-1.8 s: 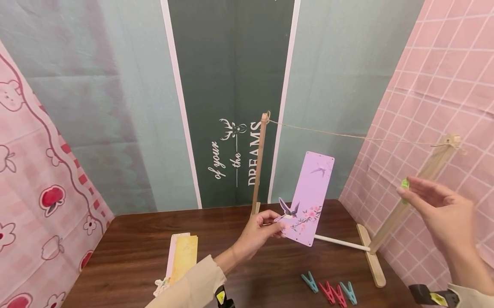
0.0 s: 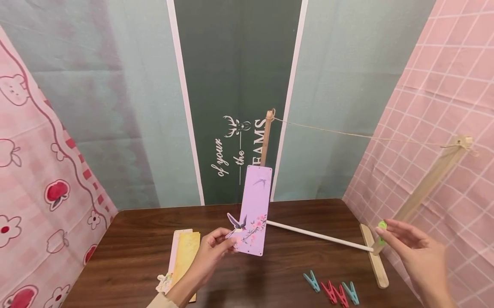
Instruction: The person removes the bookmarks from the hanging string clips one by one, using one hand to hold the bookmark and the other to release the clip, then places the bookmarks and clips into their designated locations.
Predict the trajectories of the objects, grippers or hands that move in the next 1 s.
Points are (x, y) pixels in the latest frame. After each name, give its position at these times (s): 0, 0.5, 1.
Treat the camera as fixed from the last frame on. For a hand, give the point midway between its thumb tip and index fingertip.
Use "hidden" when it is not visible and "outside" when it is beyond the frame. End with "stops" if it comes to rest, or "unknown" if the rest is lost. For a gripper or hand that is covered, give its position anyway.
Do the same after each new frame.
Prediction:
purple bookmark with swallows and blossoms: (254, 210) (235, 217) (220, 225)
green clothespin: (382, 228) (377, 234) (378, 243)
left hand: (239, 241) (224, 250) (210, 260)
right hand: (394, 229) (390, 238) (389, 246)

